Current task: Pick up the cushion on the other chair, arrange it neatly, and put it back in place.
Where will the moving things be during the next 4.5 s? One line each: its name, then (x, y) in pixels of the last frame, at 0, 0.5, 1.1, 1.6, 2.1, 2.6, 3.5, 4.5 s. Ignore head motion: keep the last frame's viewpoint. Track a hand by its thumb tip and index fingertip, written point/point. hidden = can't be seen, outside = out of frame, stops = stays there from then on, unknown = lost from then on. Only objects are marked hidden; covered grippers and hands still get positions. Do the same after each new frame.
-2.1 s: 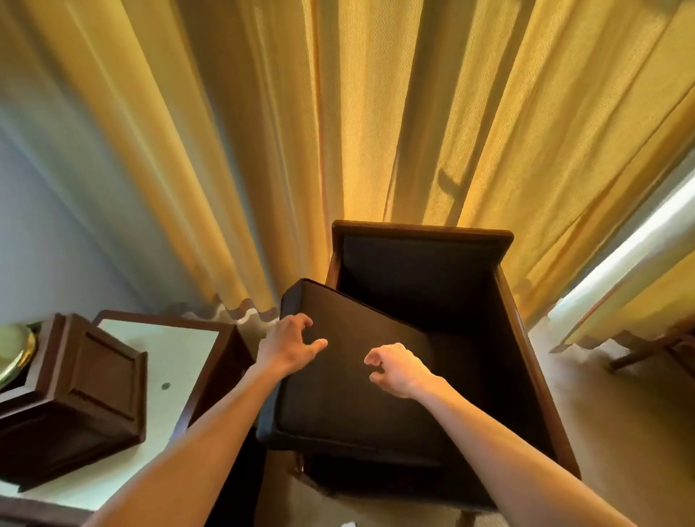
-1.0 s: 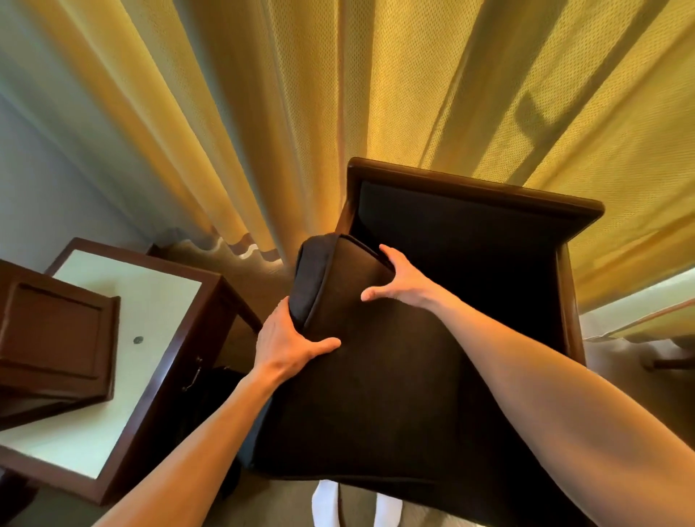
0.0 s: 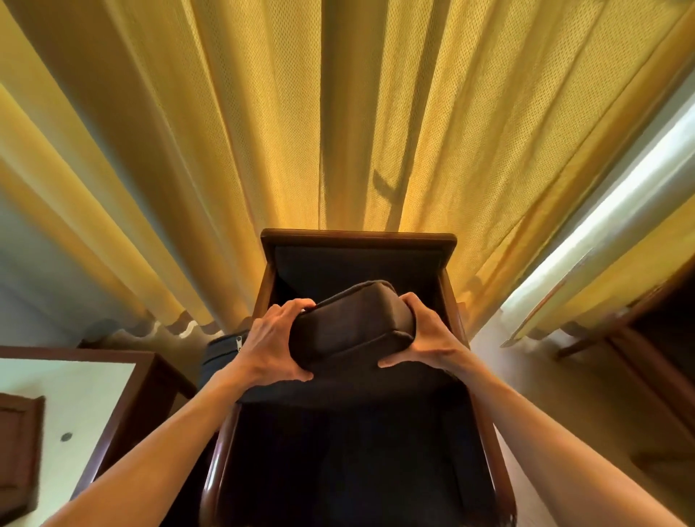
dark armchair back cushion: (342, 353) (326, 360) (362, 398) (349, 395) (359, 388) (368, 360) (360, 304) (359, 274)
left hand: (319, 377)/(315, 305) (340, 362)/(334, 294) (301, 344)/(324, 294) (278, 331)/(297, 286) (256, 385)/(259, 343) (333, 370)/(342, 322) (332, 322)/(329, 286) (325, 284)/(314, 248)
right hand: (380, 361)/(392, 309) (376, 383)/(384, 330) (347, 403)/(376, 372) (357, 424)/(384, 372) (366, 404)/(366, 354) (397, 384)/(399, 334) (386, 321)/(385, 281) (402, 290)/(413, 253)

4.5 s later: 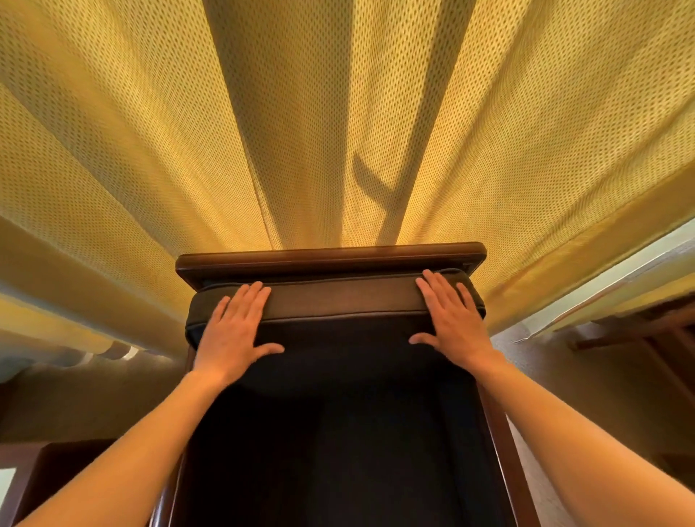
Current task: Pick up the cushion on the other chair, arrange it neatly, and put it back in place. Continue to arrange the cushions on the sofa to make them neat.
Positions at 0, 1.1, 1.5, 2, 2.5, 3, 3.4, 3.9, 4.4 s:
dark armchair back cushion: (339, 331) (341, 338) (315, 423) hidden hidden hidden hidden hidden hidden
left hand: (285, 350)/(263, 287) (252, 356)/(247, 296) (28, 442)/(16, 410) unknown
right hand: (409, 343)/(423, 280) (426, 344)/(435, 284) (125, 381)/(140, 343) unknown

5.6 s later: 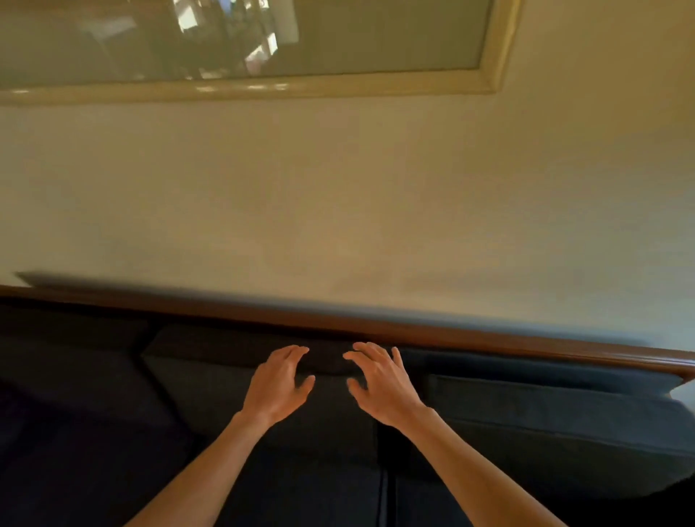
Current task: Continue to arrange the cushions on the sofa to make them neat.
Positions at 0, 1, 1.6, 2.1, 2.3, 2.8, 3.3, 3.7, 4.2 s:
dark grey sofa back cushion: (266, 391) (274, 390) (286, 394) (284, 393) (284, 392) (282, 392) (289, 391) stops
dark grey sofa back cushion: (76, 364) (76, 364) (76, 364) (76, 364) (76, 364) (76, 364) (76, 364) (85, 359) (62, 370)
left hand: (315, 373)/(306, 343) (211, 395)/(221, 335) (220, 400)/(231, 339) (243, 403)/(246, 341) (215, 399)/(209, 336) (200, 389)/(203, 333) (47, 351)/(59, 305) outside/(14, 301) outside
right hand: (349, 375)/(344, 348) (295, 406)/(306, 346) (307, 411)/(317, 350) (287, 399)/(310, 348) (314, 396)/(351, 350) (303, 400)/(326, 342) (75, 355)/(98, 318) (73, 370)/(104, 312) (57, 381)/(83, 331)

